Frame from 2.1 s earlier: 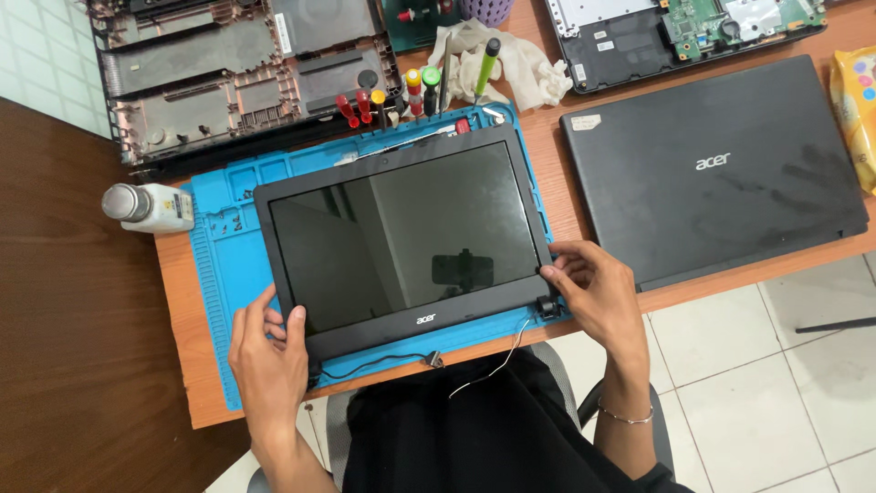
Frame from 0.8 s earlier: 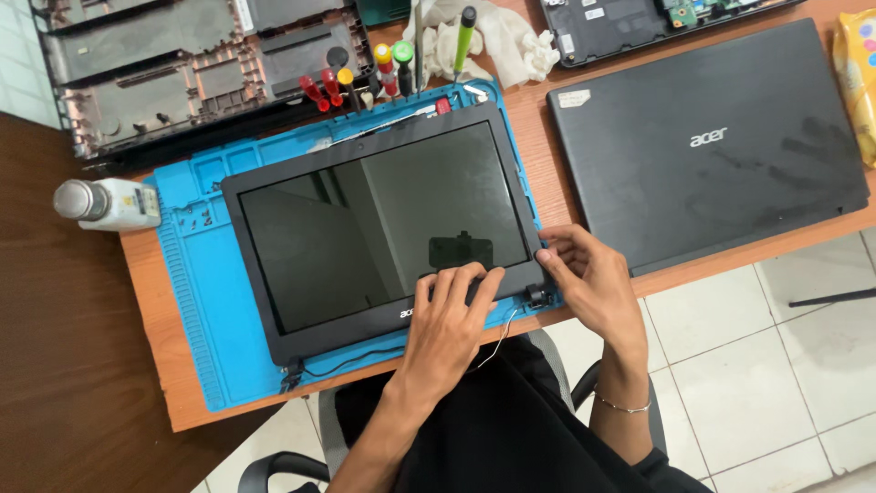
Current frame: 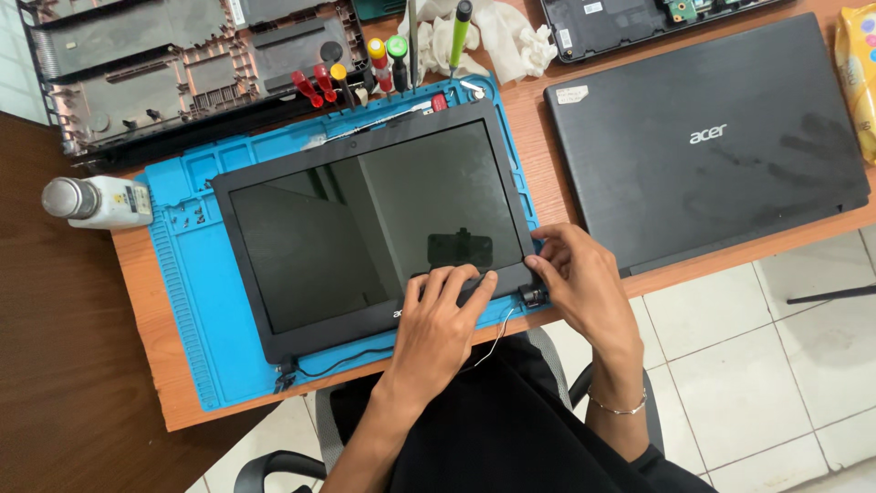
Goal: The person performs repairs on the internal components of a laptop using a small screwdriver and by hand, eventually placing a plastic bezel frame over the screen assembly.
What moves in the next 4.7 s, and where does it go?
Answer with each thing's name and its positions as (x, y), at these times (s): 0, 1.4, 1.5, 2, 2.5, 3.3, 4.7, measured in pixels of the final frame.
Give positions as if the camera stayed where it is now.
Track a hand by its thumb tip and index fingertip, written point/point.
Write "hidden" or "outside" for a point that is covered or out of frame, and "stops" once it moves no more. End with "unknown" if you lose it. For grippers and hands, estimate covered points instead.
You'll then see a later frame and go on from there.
Acer laptop screen assembly with black bezel: (378, 230) (384, 225) (388, 227) (384, 234) (370, 234) (363, 236) (354, 238)
left hand: (463, 313)/(488, 275) (366, 243)/(358, 196) (361, 223)/(352, 173) (385, 157)/(386, 114) (405, 122)/(406, 122) (442, 97)/(436, 102) (457, 109)/(439, 119)
right hand: (528, 258)/(535, 235) (504, 164)/(517, 146) (494, 135)/(508, 118) (500, 115)/(501, 117) (505, 120)/(495, 125) (508, 109)/(488, 118) (531, 118)/(517, 126)

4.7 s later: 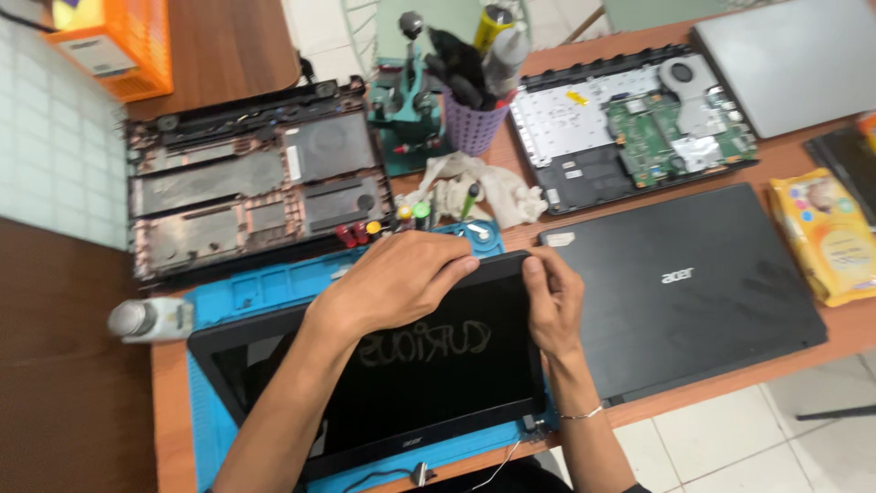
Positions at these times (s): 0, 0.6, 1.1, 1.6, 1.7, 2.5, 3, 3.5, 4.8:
Acer laptop screen assembly with black bezel: (385, 360) (391, 351) (401, 346) (396, 348) (393, 348) (390, 366) (392, 366) (397, 358) (395, 366)
left hand: (474, 262)/(459, 266) (507, 250)/(485, 258) (505, 279)/(494, 255) (492, 275)/(482, 259) (491, 274)/(481, 257) (454, 270)/(448, 270) (419, 274)/(408, 275) (389, 281)/(382, 277) (363, 287)/(361, 288)
right hand: (530, 258)/(519, 262) (524, 255)/(514, 263) (518, 259)/(511, 267) (505, 261)/(501, 262) (503, 263)/(499, 264) (473, 275)/(482, 265) (468, 266)/(482, 264) (434, 267)/(453, 264) (378, 292)/(398, 289)

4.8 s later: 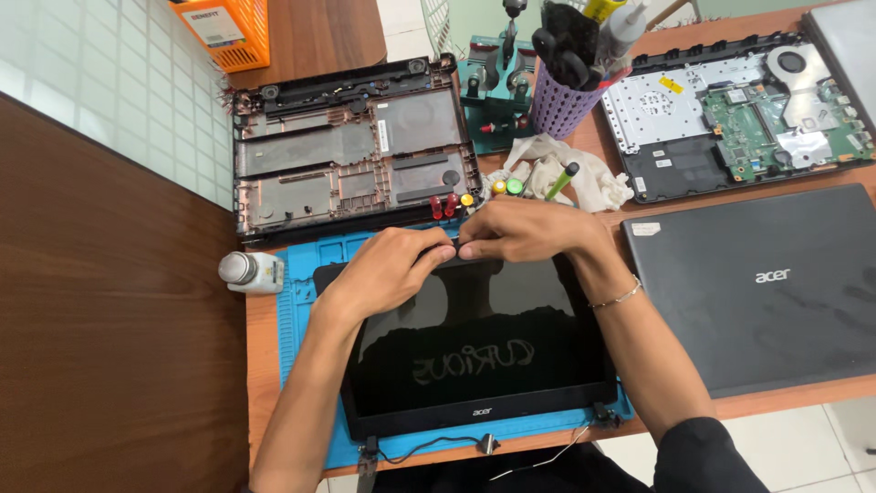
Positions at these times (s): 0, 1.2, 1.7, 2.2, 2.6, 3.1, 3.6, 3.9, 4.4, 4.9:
left hand: (451, 250)/(445, 252) (426, 262)/(416, 257) (380, 260)/(377, 263) (382, 261)/(380, 261) (343, 265)/(343, 276) (333, 267)/(350, 277) (333, 270)/(342, 287) (361, 273)/(356, 273) (370, 277)/(363, 269) (386, 280)/(374, 273)
right hand: (462, 257)/(478, 257) (446, 261)/(456, 256) (439, 271)/(453, 265) (422, 272)/(431, 267) (423, 273)/(428, 267) (420, 273)/(422, 262) (423, 268)/(435, 260) (420, 269)/(442, 259) (417, 275)/(436, 271) (412, 276)/(433, 269)

